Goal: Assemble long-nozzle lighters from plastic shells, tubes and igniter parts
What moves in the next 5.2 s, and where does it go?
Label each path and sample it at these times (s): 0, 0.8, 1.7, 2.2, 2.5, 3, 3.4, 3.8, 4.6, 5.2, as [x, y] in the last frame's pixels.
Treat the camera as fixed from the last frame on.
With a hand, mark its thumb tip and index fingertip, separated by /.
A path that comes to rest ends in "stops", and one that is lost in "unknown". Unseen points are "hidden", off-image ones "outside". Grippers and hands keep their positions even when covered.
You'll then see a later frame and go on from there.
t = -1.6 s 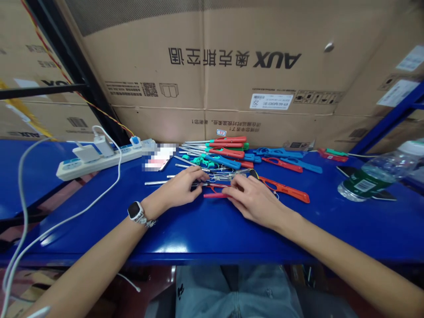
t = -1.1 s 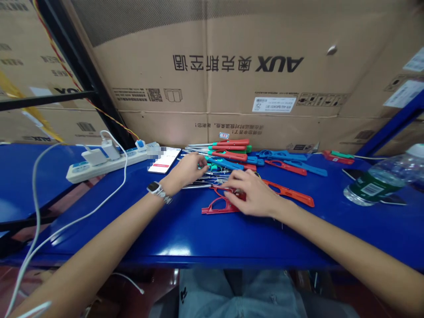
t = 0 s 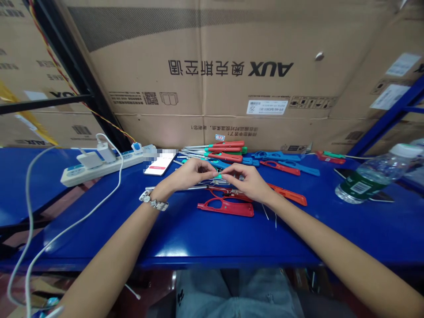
small green trigger piece: [219, 177] [223, 176] [218, 188] [220, 192] [223, 192] [223, 191] stops
left hand: [219, 176]/[217, 178] [220, 177]/[220, 182] [213, 186]/[217, 189] [215, 190]/[221, 194] [218, 190]/[221, 191] [219, 190]/[220, 193] [217, 195]/[217, 196] stops
right hand: [222, 176]/[220, 176] [224, 177]/[221, 172] [228, 190]/[227, 185] [227, 192]/[227, 188] [227, 193]/[225, 190] [224, 192]/[224, 186] [224, 191]/[224, 191] stops

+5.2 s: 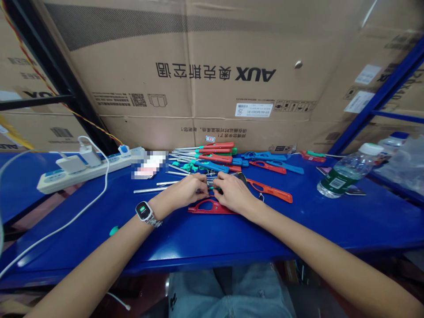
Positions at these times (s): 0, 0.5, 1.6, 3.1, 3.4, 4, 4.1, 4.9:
red plastic lighter shell half: [217, 208] [217, 208] [223, 182] [215, 191] stops
left hand: [208, 195]/[207, 200] [208, 193]/[210, 193] [220, 194]/[208, 181] [210, 206]/[206, 190] [212, 200]/[207, 190] [214, 200]/[210, 191] stops
right hand: [215, 190]/[215, 192] [221, 190]/[219, 189] [231, 187]/[229, 180] [220, 199]/[215, 189] [219, 199]/[215, 190] [219, 198]/[215, 191] [219, 198]/[215, 191] [220, 198]/[221, 192]

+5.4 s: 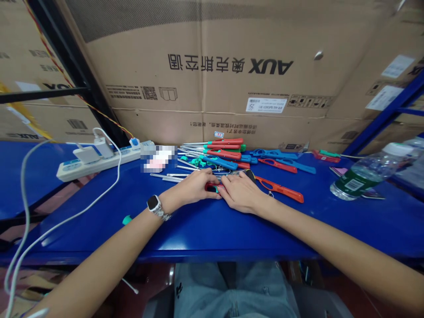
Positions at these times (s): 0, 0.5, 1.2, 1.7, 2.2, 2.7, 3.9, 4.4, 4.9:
red plastic lighter shell half: [217, 188] [230, 181] [208, 190] [163, 190] hidden hidden hidden hidden [213, 172]
red lighter body with long metal nozzle: [216, 190] [228, 183] [207, 188] [166, 188] [184, 160] [188, 164] [208, 174] [211, 176] [213, 172]
small green trigger piece: [216, 189] [226, 181] [202, 174] hidden hidden hidden hidden hidden hidden
green nozzle collar: hidden hidden hidden hidden hidden hidden [235, 167] [213, 175] [219, 168]
left hand: [221, 197]/[219, 188] [212, 162]/[197, 173] [201, 145]/[200, 158] [201, 153]/[188, 163] [193, 157]/[186, 166] [197, 163]/[188, 171] [215, 174]/[207, 183] [213, 182]/[220, 165] [220, 181]/[223, 153]
right hand: [218, 188]/[222, 188] [228, 178]/[234, 184] [205, 175]/[201, 181] [207, 165]/[207, 166] [206, 164]/[206, 165] [209, 163]/[207, 164] [234, 161]/[238, 163] [210, 172]/[217, 173] [217, 162]/[226, 167]

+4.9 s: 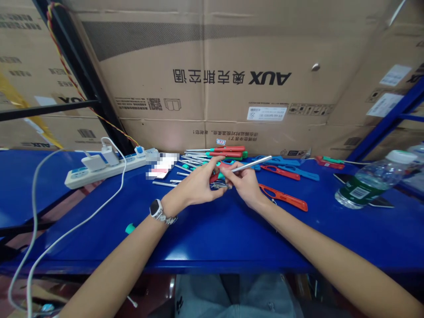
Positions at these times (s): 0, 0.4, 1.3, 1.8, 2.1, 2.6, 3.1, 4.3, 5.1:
red plastic lighter shell half: [215, 179] [217, 177] [223, 177] [224, 178] [225, 177] [225, 178] [238, 178] [224, 208] [217, 207]
red lighter body with long metal nozzle: [215, 179] [218, 178] [223, 178] [226, 178] [227, 177] [227, 178] [239, 178] [223, 209] [213, 209]
small green trigger piece: hidden hidden hidden hidden [229, 175] [230, 174] hidden hidden [209, 206]
green nozzle collar: [221, 176] [237, 170] [238, 167] [242, 161] [241, 161] [244, 159] [249, 153] hidden [189, 212]
left hand: [222, 188]/[225, 161] [213, 183]/[208, 183] [221, 185]/[217, 190] [221, 184]/[220, 187] [232, 183]/[228, 189] [233, 183]/[228, 190] [206, 165]/[204, 180] [238, 217]/[231, 207] [199, 164]/[197, 173]
right hand: [219, 170]/[228, 175] [234, 162]/[242, 172] [237, 160]/[235, 172] [235, 157]/[230, 167] [240, 156]/[231, 166] [234, 162]/[230, 176] [237, 163]/[235, 170] [250, 187]/[251, 173] [210, 160]/[215, 156]

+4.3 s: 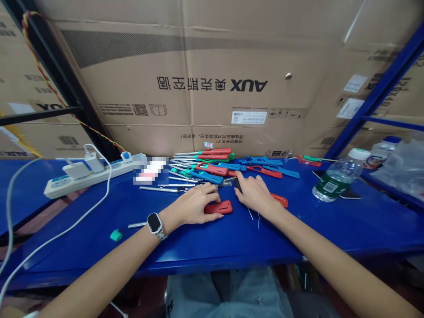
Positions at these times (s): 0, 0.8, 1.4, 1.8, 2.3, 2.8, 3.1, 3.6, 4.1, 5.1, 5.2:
red plastic lighter shell half: [211, 208] [204, 208] [204, 208] [204, 208] [204, 208] [204, 208] [204, 208] [204, 208] [204, 208] [210, 202] [208, 200]
red lighter body with long metal nozzle: [209, 209] [200, 210] [200, 210] [200, 210] [200, 210] [200, 210] [200, 210] [200, 210] [200, 210] [208, 204] [207, 202]
black and yellow screwdriver: hidden [208, 160] [201, 165] [202, 165] [222, 160] [234, 159] [236, 158] [237, 157] [235, 158] [234, 161] [232, 163]
left hand: [223, 216]/[217, 207] [185, 168]/[185, 176] [184, 170]/[184, 177] [185, 171]/[184, 176] [194, 181]/[194, 178] [200, 181]/[200, 183] [201, 179]/[201, 180] [202, 178]/[201, 180] [201, 180]/[201, 182] [224, 207]/[219, 201] [222, 205]/[218, 199]
right hand: [236, 187]/[237, 174] [196, 163]/[201, 159] [189, 169]/[197, 166] [190, 170]/[197, 167] [207, 161]/[214, 163] [219, 159]/[226, 161] [221, 157]/[228, 160] [222, 156]/[229, 159] [220, 158]/[228, 159] [219, 165]/[228, 163] [217, 167]/[225, 164]

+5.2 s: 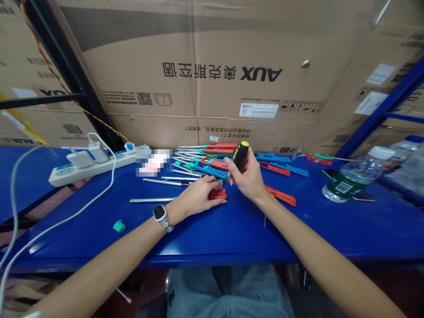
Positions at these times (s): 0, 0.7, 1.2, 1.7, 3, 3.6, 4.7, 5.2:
red plastic lighter shell half: [213, 195] [211, 193] [213, 195] [204, 194] [204, 194] [204, 194] [204, 194] [210, 192]
red lighter body with long metal nozzle: [211, 197] [210, 195] [212, 197] [202, 197] [202, 197] [202, 197] [202, 197] [208, 194]
black and yellow screwdriver: [240, 157] [231, 161] [244, 155] [247, 154] [230, 161] stops
left hand: [226, 200]/[222, 194] [225, 200]/[218, 192] [223, 189]/[222, 188] [225, 185]/[224, 186] [215, 166]/[218, 162] [237, 147]/[244, 148] [239, 149]/[239, 150] [219, 197]/[222, 191]
right hand: [224, 161]/[232, 159] [217, 167]/[227, 165] [227, 155]/[237, 156] [228, 155]/[237, 156] [214, 166]/[223, 164] [217, 171]/[219, 171] [215, 172]/[221, 168] [213, 174]/[221, 170]

